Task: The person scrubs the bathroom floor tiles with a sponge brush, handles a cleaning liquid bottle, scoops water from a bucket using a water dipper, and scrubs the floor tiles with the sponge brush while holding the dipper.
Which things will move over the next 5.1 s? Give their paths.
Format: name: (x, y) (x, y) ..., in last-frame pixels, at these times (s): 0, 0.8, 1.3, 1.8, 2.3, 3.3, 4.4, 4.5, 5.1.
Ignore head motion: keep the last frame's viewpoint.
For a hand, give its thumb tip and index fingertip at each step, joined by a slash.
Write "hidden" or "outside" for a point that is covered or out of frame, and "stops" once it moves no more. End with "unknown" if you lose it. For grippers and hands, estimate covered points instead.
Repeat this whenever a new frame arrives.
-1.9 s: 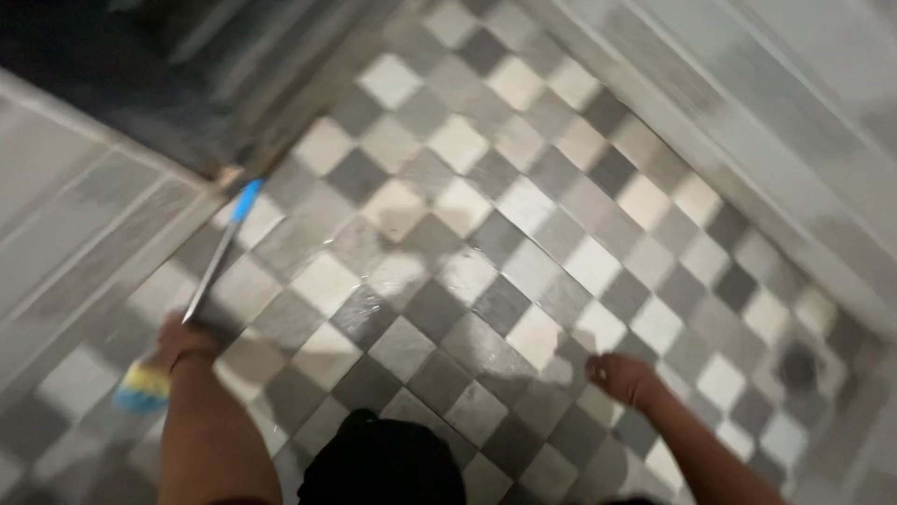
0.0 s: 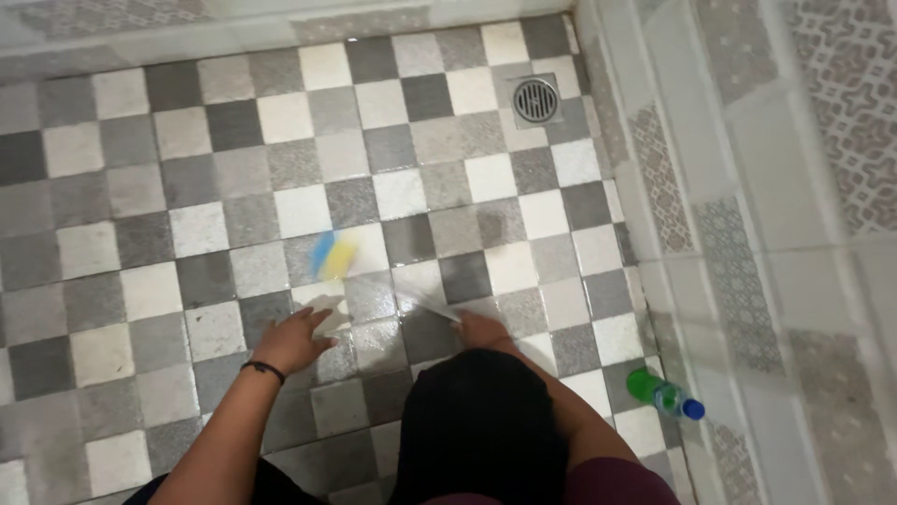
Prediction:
long-handled brush with blue and yellow sponge head: (404, 295) (456, 226) (482, 220) (468, 224) (446, 214) (530, 147) (504, 157) (429, 176) (384, 190)
left hand: (333, 343)/(325, 309) outside outside (149, 325)/(70, 283) (404, 269)/(397, 208) (402, 244)/(422, 199) (396, 239)/(413, 194) (398, 238)/(412, 198) (430, 245)/(448, 207)
right hand: (464, 320)/(471, 311) (472, 278)/(482, 278) (485, 267)/(492, 279) (509, 254)/(514, 246) (524, 238)/(531, 233) (519, 193)/(531, 204) (495, 195)/(491, 219) (460, 212)/(467, 223) (441, 210)/(452, 216)

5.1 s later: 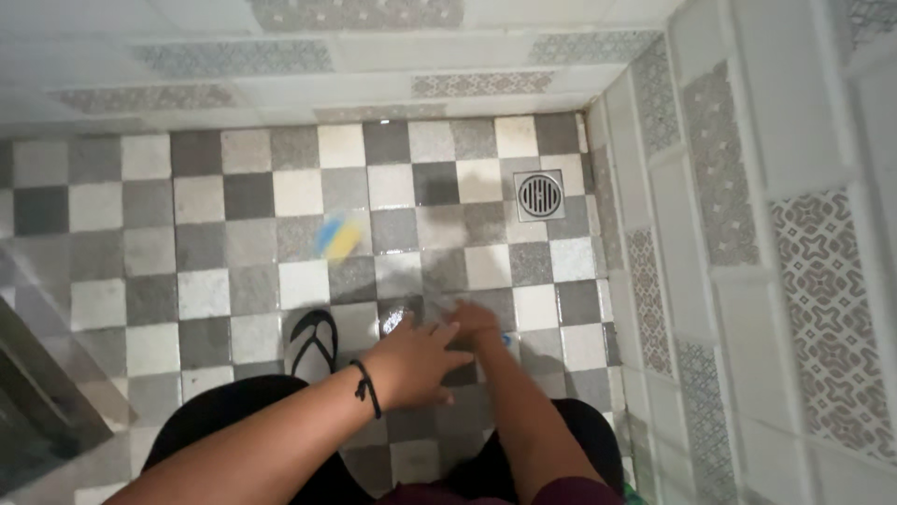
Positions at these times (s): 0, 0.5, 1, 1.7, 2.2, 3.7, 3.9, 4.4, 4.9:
long-handled brush with blue and yellow sponge head: (402, 282) (456, 257) (448, 286) (432, 264) (470, 318) (473, 243) (424, 238) (425, 265) (456, 264)
left hand: (447, 406)/(468, 357) (470, 367)/(474, 327) (527, 380)/(537, 364) (476, 350)/(507, 332) (494, 92)/(476, 15) unknown
right hand: (458, 308)/(468, 311) (493, 295)/(496, 294) (531, 309)/(553, 305) (464, 334)/(473, 342) (459, 388)/(461, 395) (469, 287)/(481, 290) (449, 278)/(455, 275) (458, 295)/(474, 299) (471, 300)/(486, 306)

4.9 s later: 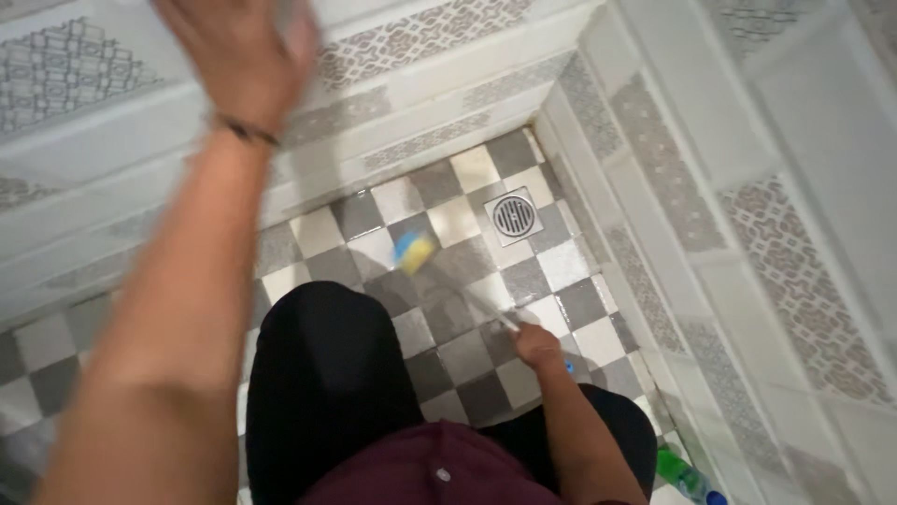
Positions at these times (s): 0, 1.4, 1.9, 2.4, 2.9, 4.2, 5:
long-handled brush with blue and yellow sponge head: (476, 297) (458, 275) (477, 282) (543, 316) (584, 314) (567, 244) (416, 281)
left hand: (286, 23)/outside (453, 313)/(461, 276) (451, 311)/(460, 276) (454, 308)/(466, 274) (458, 309)/(467, 273) (457, 315)/(466, 281) (457, 316)/(466, 282)
right hand: (505, 327)/(520, 326) (487, 310)/(500, 309) (501, 318)/(513, 318) (548, 362)/(562, 370) (590, 357)/(596, 380) (575, 287)/(585, 309) (479, 307)/(492, 313)

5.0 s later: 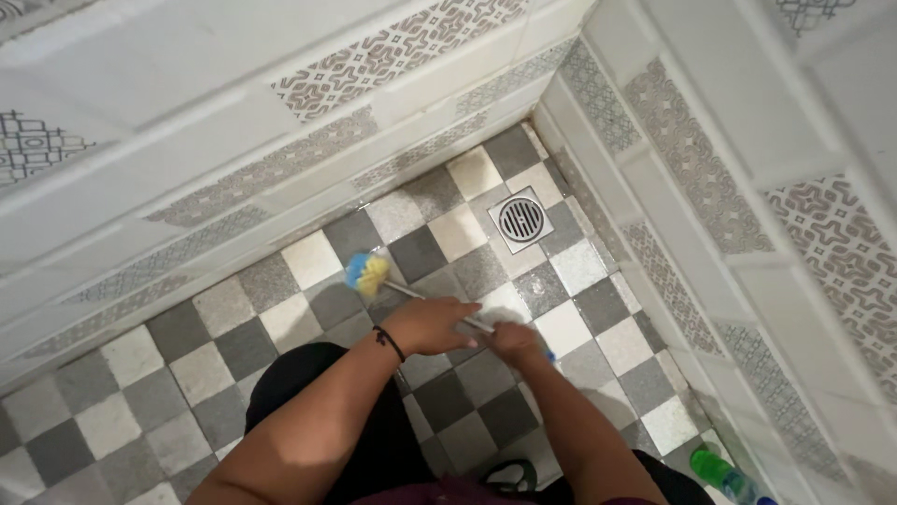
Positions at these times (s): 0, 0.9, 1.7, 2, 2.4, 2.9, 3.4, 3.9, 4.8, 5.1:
long-handled brush with blue and yellow sponge head: (423, 297) (446, 289) (506, 244) (521, 226) (522, 233) (551, 265) (543, 296) (530, 286) (468, 274) (453, 284)
right hand: (491, 318)/(504, 321) (490, 314)/(508, 320) (503, 279)/(512, 290) (515, 270)/(524, 277) (529, 273)/(540, 287) (545, 297)/(542, 314) (539, 333)/(547, 339) (541, 329)/(551, 343) (499, 309)/(515, 313) (488, 307)/(506, 315)

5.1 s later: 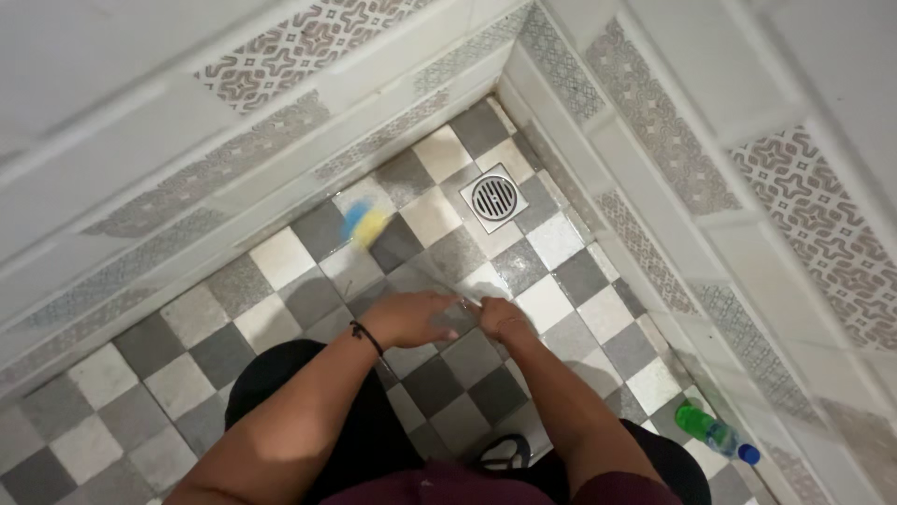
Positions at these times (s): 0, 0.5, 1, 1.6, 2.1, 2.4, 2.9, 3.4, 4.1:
long-handled brush with blue and yellow sponge head: (433, 275) (430, 279) (461, 251) (500, 253) (469, 268) (476, 243) (480, 237) (491, 254) (492, 251)
right hand: (470, 294)/(489, 301) (475, 297)/(489, 301) (492, 278)/(509, 284) (500, 290)/(500, 317) (479, 309)/(499, 309) (491, 282)/(509, 290) (486, 281)/(502, 293) (498, 301)/(514, 310) (495, 299)/(504, 304)

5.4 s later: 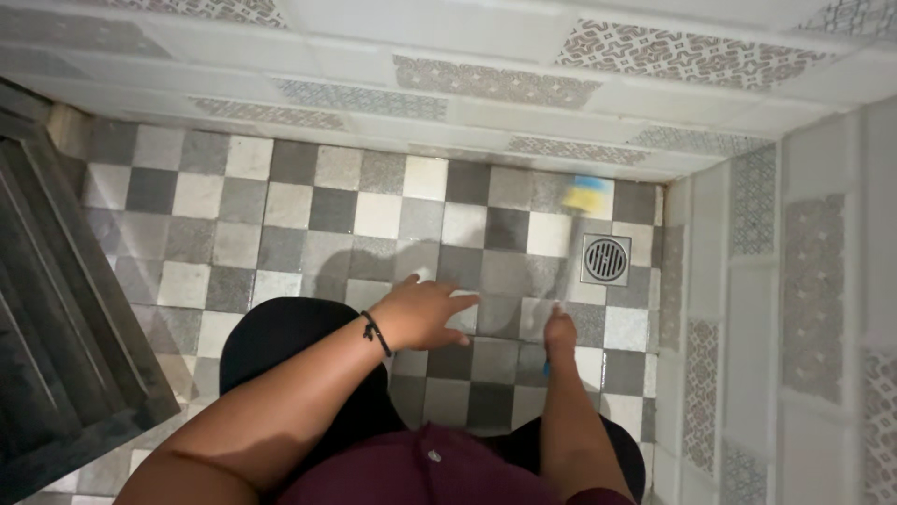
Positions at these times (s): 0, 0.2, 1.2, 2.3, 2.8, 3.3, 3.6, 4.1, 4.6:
long-handled brush with blue and yellow sponge head: (570, 267) (530, 265) (586, 287) (552, 279) (616, 292) (591, 293) (633, 322) (621, 305) (589, 355)
left hand: (462, 345)/(476, 298) (467, 345)/(478, 297) (471, 315)/(478, 275) (471, 337)/(478, 298) (471, 343)/(483, 305) (485, 350)/(498, 312) (509, 355)/(522, 319) (609, 362)/(638, 336) (526, 230)/(528, 216)
right hand: (556, 298)/(550, 314) (510, 299)/(515, 305) (557, 331)/(564, 322) (540, 319)/(547, 312) (577, 330)/(587, 326) (570, 334)/(572, 323) (599, 345)/(590, 348) (610, 347)/(606, 351) (563, 386)/(552, 395)

